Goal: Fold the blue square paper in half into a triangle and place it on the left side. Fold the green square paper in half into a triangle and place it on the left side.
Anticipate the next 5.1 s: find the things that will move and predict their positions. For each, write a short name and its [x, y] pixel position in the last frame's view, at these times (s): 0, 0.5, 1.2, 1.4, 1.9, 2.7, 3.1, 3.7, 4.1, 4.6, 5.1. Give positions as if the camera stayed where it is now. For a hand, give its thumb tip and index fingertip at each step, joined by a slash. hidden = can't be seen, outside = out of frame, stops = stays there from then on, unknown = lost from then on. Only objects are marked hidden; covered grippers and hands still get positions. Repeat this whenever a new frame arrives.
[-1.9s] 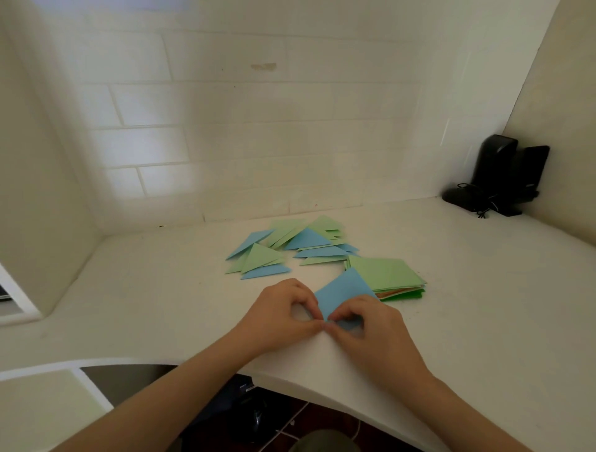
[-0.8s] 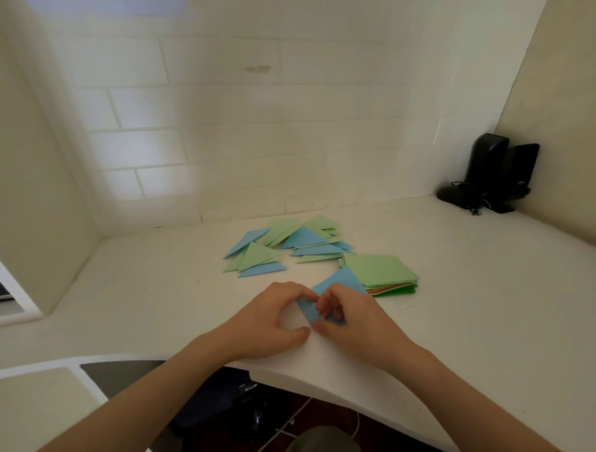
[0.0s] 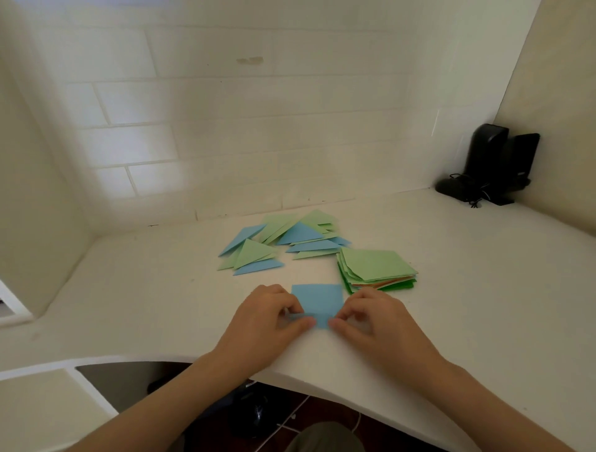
blue square paper: [318, 304] [318, 305] [326, 305] [320, 307] [302, 301] [301, 301] [302, 301] [302, 299] [243, 225] [240, 234] [240, 234]
light green square paper: [377, 264] [377, 264] [377, 264] [377, 264] [377, 264] [377, 264] [377, 264] [377, 264] [377, 264] [377, 264] [383, 252]
left hand: [316, 315]/[302, 316] [302, 313]/[291, 304] [327, 330]/[332, 320] [307, 326]/[303, 327] [291, 312]/[279, 318] [280, 296]/[271, 286] [292, 293]/[286, 271] [288, 290]/[291, 284] [229, 225]/[225, 224] [342, 252]/[347, 245] [359, 264]/[362, 255]
right hand: [328, 320]/[334, 322] [325, 318]/[336, 303] [379, 316]/[342, 299] [359, 320]/[325, 290] [311, 306]/[319, 309] [314, 304]/[324, 290] [323, 305]/[322, 300] [328, 303]/[320, 304] [307, 301]/[299, 296] [364, 278]/[371, 262] [375, 274]/[375, 274]

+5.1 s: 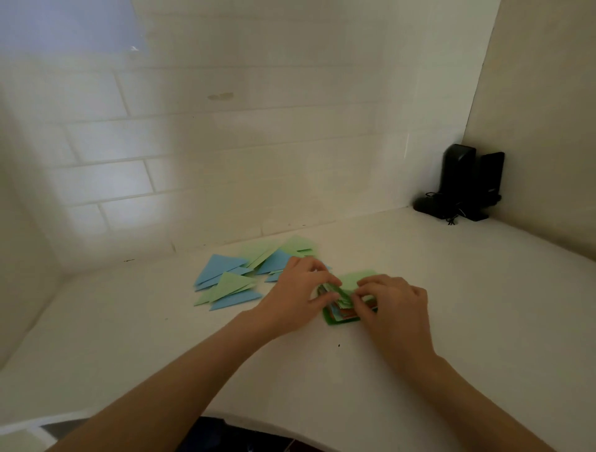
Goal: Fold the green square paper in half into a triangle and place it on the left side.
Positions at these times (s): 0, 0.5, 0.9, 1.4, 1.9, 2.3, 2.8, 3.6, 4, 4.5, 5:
light green square paper: [357, 281] [346, 287] [301, 322] [292, 335] [289, 341] [277, 349] [282, 347] [283, 345] [285, 342] [278, 347] [280, 341]
left hand: [337, 292]/[340, 282] [312, 314]/[317, 291] [298, 348]/[299, 310] [285, 360]/[278, 362] [282, 361]/[281, 359] [261, 376]/[282, 348] [282, 362]/[271, 361] [262, 346]/[281, 350] [298, 371]/[288, 347] [264, 356]/[265, 355] [277, 335]/[260, 340]
right hand: [354, 301]/[354, 301] [342, 304]/[352, 310] [304, 345]/[312, 344] [284, 364]/[294, 366] [306, 366]/[294, 351] [283, 362]/[284, 364] [296, 370]/[302, 369] [332, 350]/[300, 329] [307, 346]/[309, 343] [292, 350]/[302, 353] [285, 335]/[305, 347]

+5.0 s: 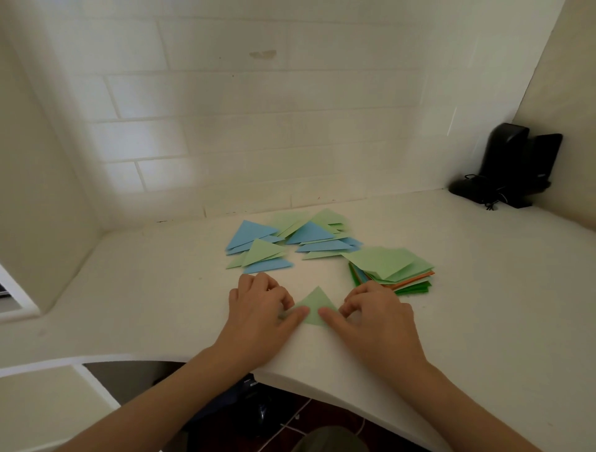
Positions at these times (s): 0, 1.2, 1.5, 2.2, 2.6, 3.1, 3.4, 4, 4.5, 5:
light green square paper: [316, 308] [317, 312] [319, 310] [289, 295] [257, 228] [252, 233] stops
light green square paper: [379, 261] [379, 261] [373, 261] [341, 270] [321, 297] [319, 299] [322, 298] [325, 295] [325, 299] [325, 300]
left hand: [310, 302]/[292, 306] [298, 299]/[300, 288] [324, 313]/[304, 280] [276, 293]/[272, 291] [250, 229]/[242, 225] [294, 273]/[298, 268] [307, 324]/[308, 319] [309, 318]/[311, 310] [310, 316]/[311, 318] [331, 314]/[319, 300]
right hand: [319, 303]/[337, 316] [345, 317]/[343, 309] [369, 268]/[379, 254] [347, 277]/[350, 283] [311, 318]/[317, 320] [312, 324]/[322, 315] [320, 327]/[319, 314] [309, 318]/[318, 313] [329, 324]/[332, 321] [322, 318]/[334, 325]

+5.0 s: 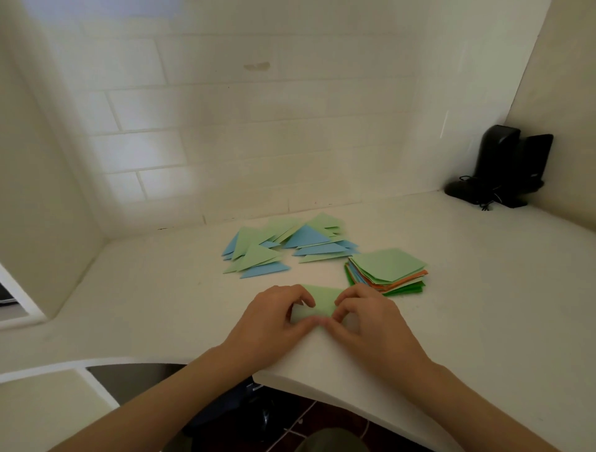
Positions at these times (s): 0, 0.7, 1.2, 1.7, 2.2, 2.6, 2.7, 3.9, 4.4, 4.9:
light green square paper: [320, 302] [324, 306] [328, 302] [302, 303] [302, 300] [303, 305] [303, 305] [312, 306] [276, 282] [251, 244]
light green square paper: [388, 263] [388, 263] [388, 263] [388, 263] [388, 263] [388, 263] [388, 263] [385, 260] [315, 287] [316, 299]
left hand: [326, 315]/[315, 302] [295, 311]/[309, 307] [344, 329]/[328, 323] [291, 312]/[280, 315] [299, 298]/[282, 301] [279, 299]/[278, 293] [277, 299]/[281, 291] [316, 307]/[300, 286] [269, 272]/[269, 263] [241, 249]/[231, 237]
right hand: [316, 319]/[329, 326] [340, 326]/[331, 303] [361, 312]/[332, 294] [308, 306]/[319, 311] [301, 305]/[324, 305] [323, 308]/[326, 297] [326, 310]/[326, 298] [382, 285]/[387, 295] [309, 303]/[321, 306] [300, 319]/[309, 318]

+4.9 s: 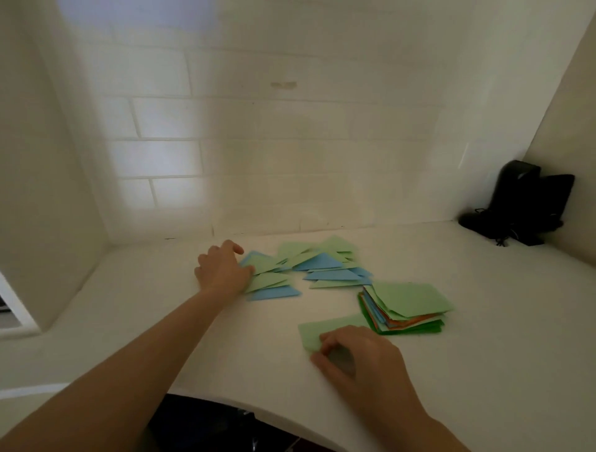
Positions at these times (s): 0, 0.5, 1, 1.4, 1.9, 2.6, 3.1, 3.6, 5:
light green square paper: [331, 333] [338, 330] [334, 339] [330, 340] [315, 335] [319, 328] [321, 330] [333, 332] [307, 330]
left hand: [250, 267]/[240, 253] [317, 336]/[316, 336] [322, 340]/[318, 334] [313, 338]/[319, 334] [304, 352]/[309, 337] [320, 335]/[313, 321] [309, 334]/[307, 319] [327, 345]/[327, 344] [293, 323]/[294, 307]
right hand: [313, 355]/[322, 354] [324, 351]/[322, 352] [320, 346]/[331, 327] [320, 354]/[324, 334] [319, 332]/[314, 337] [319, 342]/[331, 346] [326, 344]/[331, 323] [379, 351]/[340, 321] [326, 328]/[326, 315]

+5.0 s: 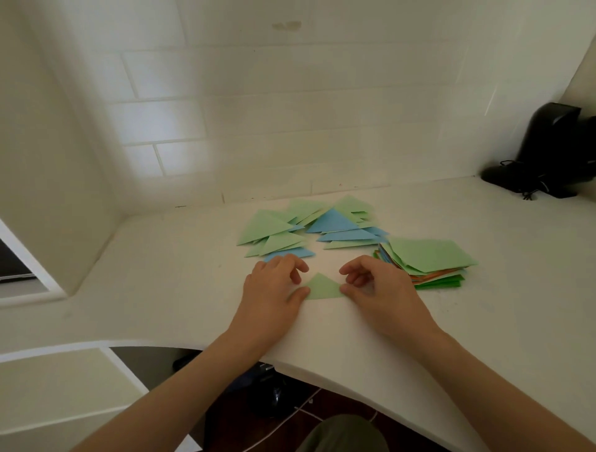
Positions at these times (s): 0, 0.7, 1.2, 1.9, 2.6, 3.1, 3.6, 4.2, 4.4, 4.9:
light green square paper: [322, 288] [329, 285] [329, 284] [302, 283] [263, 219] [271, 223] [248, 228] stops
light green square paper: [432, 253] [432, 253] [392, 267] [377, 258] [334, 286] [321, 299] [315, 295] [320, 290] [321, 295] [297, 301]
stack of colored paper squares: [425, 265] [411, 268] [397, 273] [401, 268] stops
left hand: [308, 282]/[308, 267] [330, 291]/[317, 266] [328, 291]/[320, 269] [295, 288]/[292, 271] [256, 220]/[242, 212] [266, 224]/[264, 216] [309, 310]/[304, 309] [311, 293]/[301, 293] [308, 299]/[305, 298] [305, 316]/[307, 286]
right hand: [342, 286]/[341, 273] [399, 269]/[417, 240] [363, 291]/[374, 265] [358, 269]/[360, 277] [327, 278]/[331, 287] [315, 320]/[318, 323] [310, 307]/[317, 310] [315, 304]/[325, 295] [327, 305]/[324, 293] [306, 286]/[309, 289]

